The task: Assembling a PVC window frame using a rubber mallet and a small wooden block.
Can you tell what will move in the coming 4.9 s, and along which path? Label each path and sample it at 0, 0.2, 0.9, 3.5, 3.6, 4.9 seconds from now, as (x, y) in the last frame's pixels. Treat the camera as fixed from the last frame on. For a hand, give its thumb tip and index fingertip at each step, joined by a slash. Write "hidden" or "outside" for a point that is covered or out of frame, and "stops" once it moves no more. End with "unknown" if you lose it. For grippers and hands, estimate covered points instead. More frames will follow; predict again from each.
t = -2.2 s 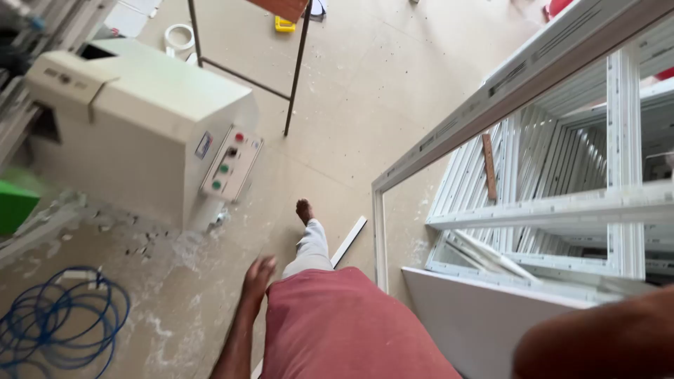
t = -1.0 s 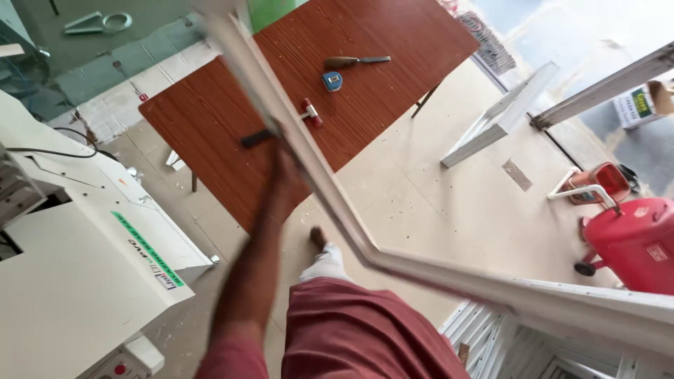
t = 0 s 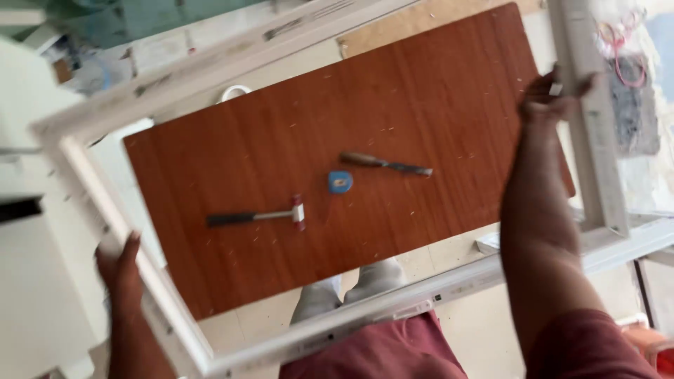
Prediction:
white PVC window frame: (405, 300) (421, 277) (426, 290) (382, 285) stops
left hand: (137, 233)/(114, 227) (145, 242)/(118, 248) (154, 239)/(119, 240) unknown
right hand: (602, 69)/(567, 56) (558, 70)/(527, 60) (540, 108)/(516, 105) (350, 271)/(341, 260) (361, 288)/(351, 278) (314, 262)/(310, 244)

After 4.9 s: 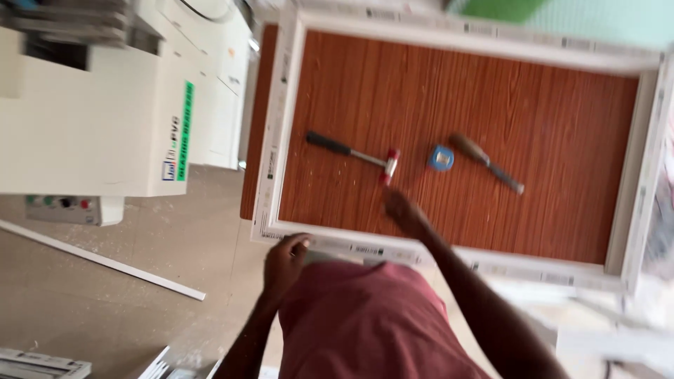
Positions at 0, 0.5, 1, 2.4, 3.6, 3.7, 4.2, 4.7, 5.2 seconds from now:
red-headed mallet with black grip: (358, 155) (363, 167) (434, 195) (423, 183) (390, 230) (389, 229) (390, 230) (390, 209) (397, 213)
wooden-handled chisel: (487, 162) (487, 162) (487, 162) (350, 214) (346, 202) (346, 206) (351, 208) (347, 205) (358, 216)
left hand: (306, 243)/(310, 236) (253, 214)/(253, 203) (266, 201)/(260, 192) (397, 196)/(391, 184) (335, 177)/(338, 174) (339, 187)/(337, 182) (344, 190)/(344, 187) (344, 188)/(341, 186) (351, 202)/(346, 199)
right hand: (386, 209)/(388, 193) (364, 158)/(364, 164) (428, 203)/(429, 199) (404, 209)/(414, 185) (388, 245)/(394, 234) (387, 245)/(393, 233) (389, 249)/(395, 233) (388, 228)/(400, 210) (390, 233)/(403, 215)

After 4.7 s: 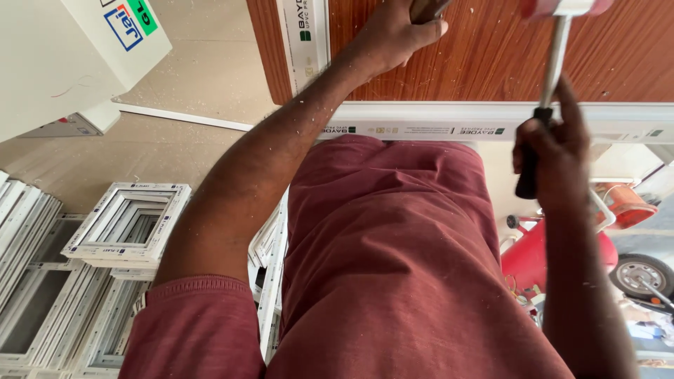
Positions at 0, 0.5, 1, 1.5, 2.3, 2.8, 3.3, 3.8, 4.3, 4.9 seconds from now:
red-headed mallet with black grip: (548, 89) (556, 93) (544, 92) (537, 93) (530, 96) (634, 137) (577, 99) (552, 105) (538, 106) (609, 109)
wooden-handled chisel: (423, 13) (442, 29) (447, 37) (449, 37) (449, 38) (443, 29) (446, 45) (454, 82) (438, 33) (426, 25)
left hand: (444, 29)/(433, 15) (452, 51)/(441, 41) (457, 60)/(448, 49) (459, 60)/(448, 50) (458, 61)/(450, 47) (454, 54)/(447, 36) (454, 77)/(449, 57) (456, 100)/(458, 82) (458, 62)/(458, 25) (445, 54)/(442, 12)
right hand: (533, 127)/(562, 79) (531, 130)/(562, 85) (524, 130)/(554, 82) (518, 129)/(545, 84) (510, 130)/(538, 86) (628, 122)/(634, 115) (529, 139)/(572, 94) (525, 140)/(561, 94) (516, 142)/(544, 99) (565, 136)/(608, 103)

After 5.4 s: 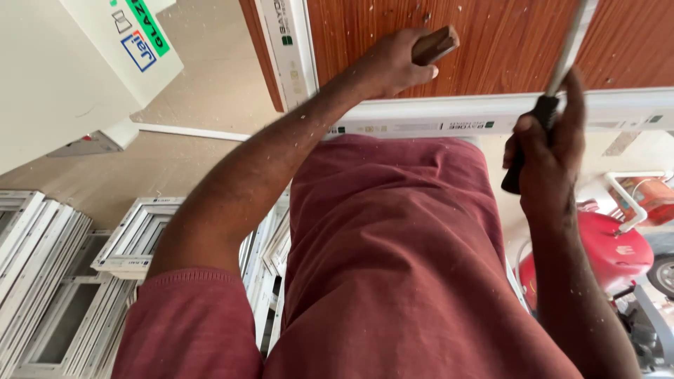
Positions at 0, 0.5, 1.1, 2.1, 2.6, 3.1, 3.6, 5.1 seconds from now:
red-headed mallet with black grip: (555, 82) (516, 86) (513, 82) (546, 42) (500, 58) (538, 67) (514, 62) (509, 55)
wooden-handled chisel: (427, 48) (376, 67) (315, 89) (364, 8) (383, 14) (400, 18) (380, 12) (378, 63)
right hand: (524, 122)/(565, 76) (495, 128)/(525, 80) (493, 115)/(526, 70) (524, 71)/(553, 10) (488, 96)/(511, 38) (534, 107)/(561, 58) (503, 103)/(531, 37) (494, 101)/(513, 55)

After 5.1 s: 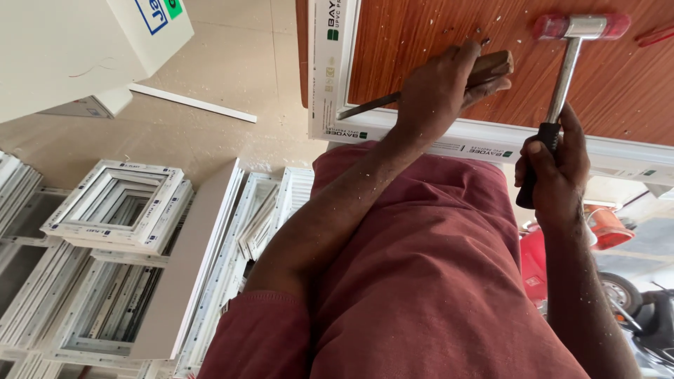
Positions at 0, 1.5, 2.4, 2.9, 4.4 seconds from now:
red-headed mallet with black grip: (556, 105) (639, 134) (641, 131) (651, 159) (654, 158)
left hand: (508, 89)/(476, 48) (491, 68)/(470, 41) (493, 76)/(470, 42) stops
right hand: (533, 146)/(559, 105) (590, 166)/(651, 125) (597, 161)/(656, 120) (633, 165)/(628, 171) (631, 161)/(634, 159)

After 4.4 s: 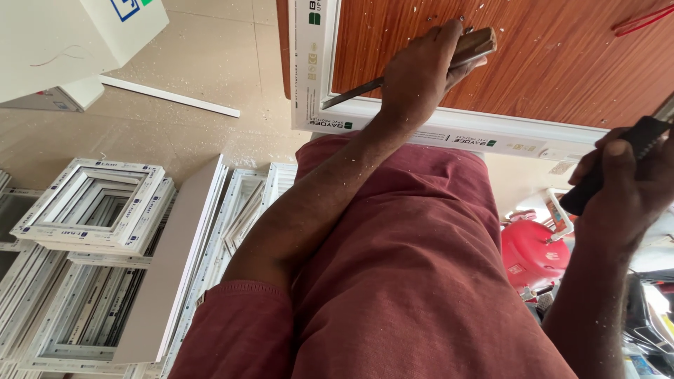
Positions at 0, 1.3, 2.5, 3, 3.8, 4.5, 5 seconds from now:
red-headed mallet with black grip: (637, 142) (566, 114) (589, 111) (598, 109) (558, 109) (563, 117) (553, 126)
wooden-handled chisel: (413, 72) (409, 81) (410, 70) (413, 67) (412, 73) (406, 76) (407, 90)
left hand: (480, 62)/(458, 30) (472, 73)/(454, 52) (478, 54)/(457, 29) (482, 50)/(462, 22) (479, 57)/(462, 27) (473, 65)/(456, 40) (471, 88)/(462, 68)
right hand: (615, 145)/(618, 144) (519, 169)/(560, 124) (549, 161)/(592, 120) (555, 159)/(600, 117) (524, 169)/(562, 124) (522, 175)/(564, 128) (518, 180)/(557, 138)

